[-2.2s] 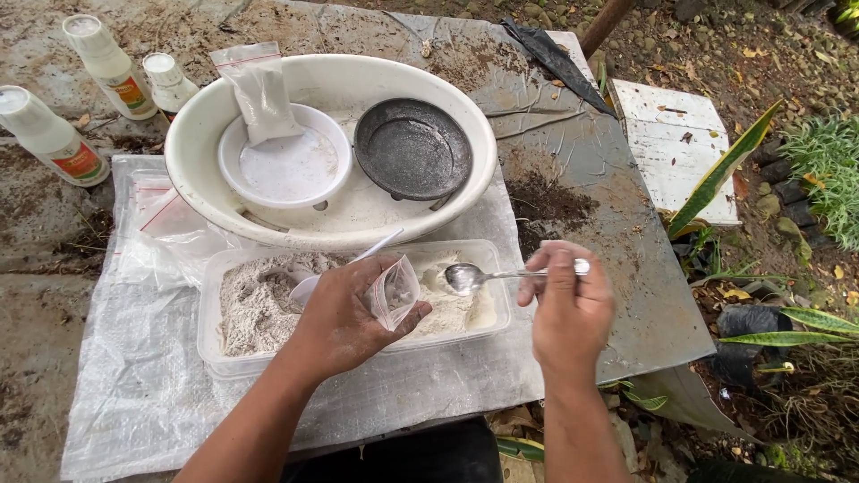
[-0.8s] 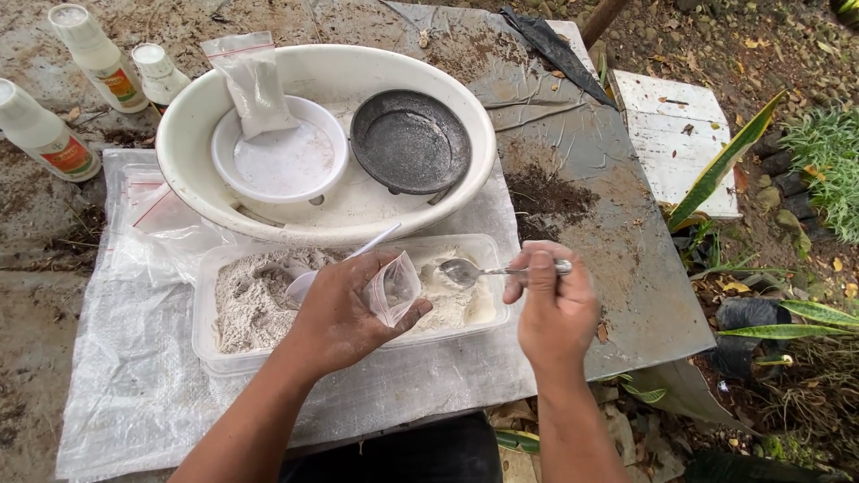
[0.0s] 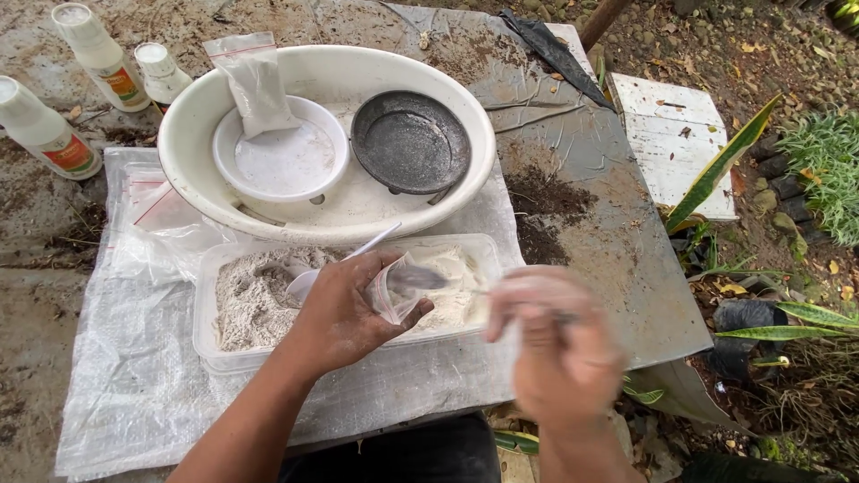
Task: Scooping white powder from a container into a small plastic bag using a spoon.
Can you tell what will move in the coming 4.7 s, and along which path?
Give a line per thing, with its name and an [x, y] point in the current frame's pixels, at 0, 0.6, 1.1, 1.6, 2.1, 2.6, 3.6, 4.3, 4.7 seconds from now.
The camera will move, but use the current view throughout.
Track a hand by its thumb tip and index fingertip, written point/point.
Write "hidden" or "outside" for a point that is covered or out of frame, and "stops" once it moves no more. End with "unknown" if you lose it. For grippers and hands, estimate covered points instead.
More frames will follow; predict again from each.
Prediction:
metal spoon: [481, 293] [482, 274] [528, 278] [536, 274] [502, 270] [487, 282] [522, 264] [535, 276] [486, 268]
left hand: [427, 306]/[426, 275] [424, 301]/[411, 266] [429, 304]/[418, 265] [430, 304]/[412, 262] [421, 305]/[410, 268] [428, 307]/[413, 261] [423, 305]/[414, 266] stops
right hand: [531, 311]/[508, 305] [517, 260]/[499, 260] [605, 266]/[578, 260] [595, 277]/[578, 277] [538, 255]/[529, 253] [537, 287]/[526, 279] [566, 254]/[556, 247] [595, 286]/[587, 279] [512, 257]/[501, 262]

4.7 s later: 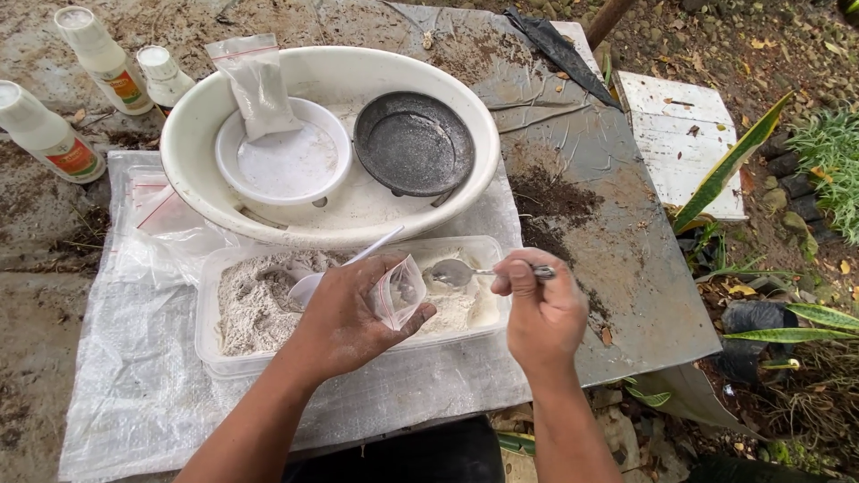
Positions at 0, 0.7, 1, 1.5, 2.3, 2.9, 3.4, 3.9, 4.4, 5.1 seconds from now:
metal spoon: [489, 272] [454, 298] [494, 265] [530, 260] [520, 271] [495, 269] [522, 285] [532, 279] [477, 283] [427, 304]
right hand: [516, 261]/[504, 266] [485, 311]/[474, 296] [523, 259]/[510, 263] [582, 244]/[572, 237] [573, 273]/[556, 272] [521, 258]/[511, 260] [579, 276]/[570, 266] [586, 286]/[576, 278] [503, 268]/[493, 273] [444, 338]/[439, 313]

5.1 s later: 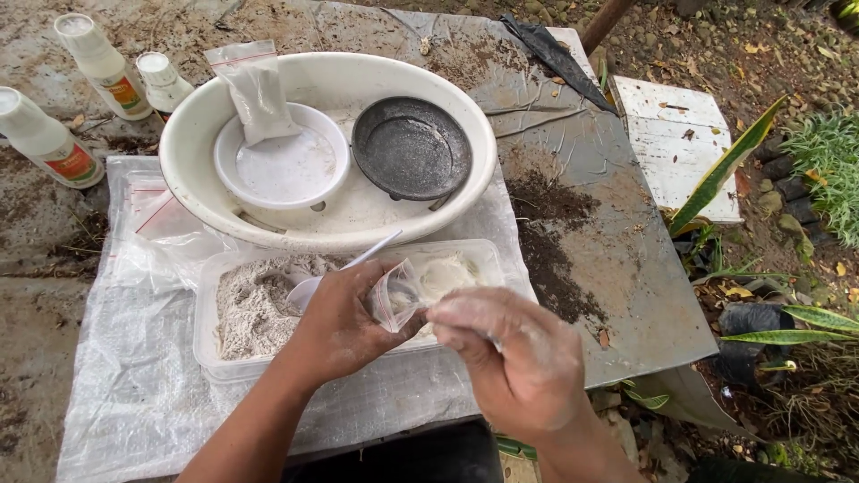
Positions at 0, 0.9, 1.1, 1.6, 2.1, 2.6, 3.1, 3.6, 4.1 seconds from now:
metal spoon: [424, 306] [483, 278] [516, 272] [431, 309] [496, 259] [505, 258] [539, 280] [531, 276] [479, 272]
right hand: [441, 340]/[436, 315] [510, 268]/[502, 268] [557, 259]/[549, 254] [451, 340]/[445, 322] [521, 252]/[515, 254] [536, 245]/[529, 243] [606, 271]/[597, 262] [580, 278]/[571, 276] [503, 264]/[500, 262]

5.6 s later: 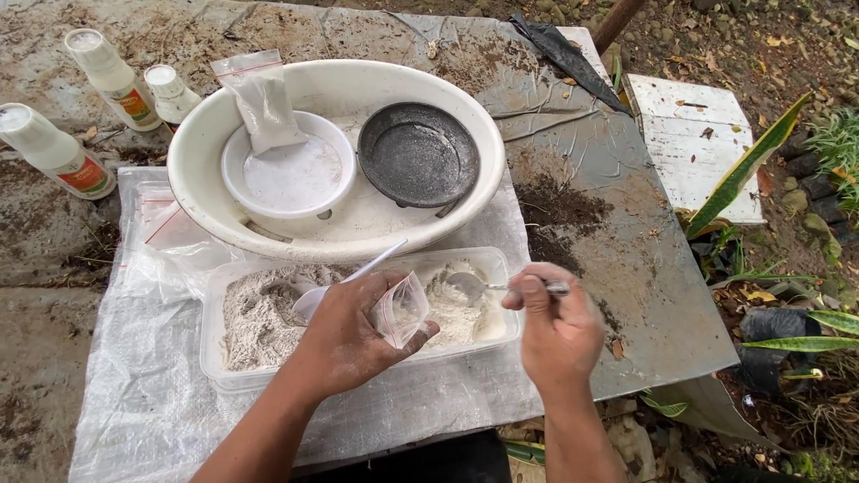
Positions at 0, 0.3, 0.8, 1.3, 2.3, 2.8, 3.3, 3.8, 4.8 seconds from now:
metal spoon: [502, 287] [547, 289] [446, 321] [500, 275] [492, 277] [541, 285] [465, 326] [507, 358] [526, 381]
right hand: [525, 286]/[521, 278] [602, 279]/[596, 273] [480, 363]/[470, 345] [529, 266]/[519, 269] [512, 271]/[507, 267] [592, 274]/[585, 267] [507, 350]/[491, 336] [555, 383]/[551, 367] [576, 423]/[577, 406]

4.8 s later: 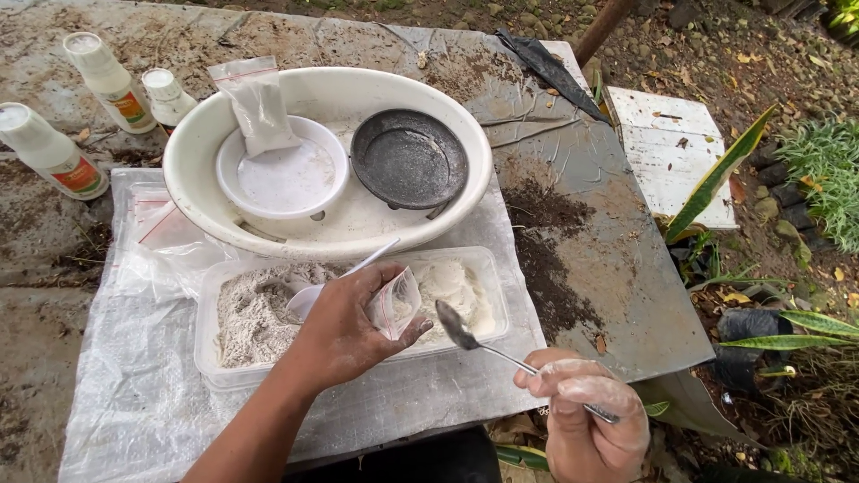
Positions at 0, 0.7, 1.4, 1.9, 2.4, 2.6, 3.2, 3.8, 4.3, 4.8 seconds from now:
metal spoon: [517, 364] [512, 365] [499, 294] [493, 291] [538, 288] [510, 308] [489, 286] [536, 293] [528, 308] [509, 281]
right hand: [564, 401]/[565, 385] [555, 388]/[557, 381] [518, 300]/[510, 289] [519, 282]/[514, 277] [607, 276]/[596, 267] [569, 298]/[554, 294] [509, 292]/[505, 281] [604, 282]/[589, 282] [576, 326]/[568, 317] [543, 275]/[540, 266]

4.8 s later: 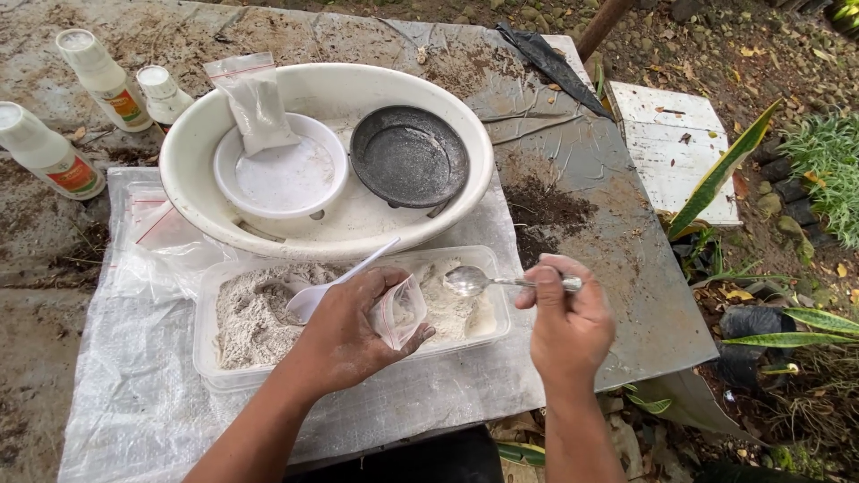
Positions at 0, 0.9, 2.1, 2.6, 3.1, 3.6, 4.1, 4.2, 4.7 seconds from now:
metal spoon: [510, 282] [541, 298] [467, 287] stops
small clear zip bag: [399, 313] [400, 314] [384, 303] [371, 278] [366, 250] [392, 145] [396, 156] [377, 178] [379, 292]
left hand: [423, 331]/[413, 279] [427, 333]/[415, 280] [419, 313]/[393, 271] [408, 309]/[369, 243] [398, 299]/[364, 244] [385, 280]/[348, 240] [384, 282]/[351, 239] [392, 293]/[344, 227] [410, 330]/[407, 274]
right hand: [544, 275]/[542, 266] [606, 289]/[596, 281] [503, 265]/[529, 226] [377, 299]/[382, 284] [370, 246]/[378, 237] [406, 105]/[408, 124] [407, 134]/[418, 141] [403, 149]/[423, 158] [362, 319]/[390, 332]

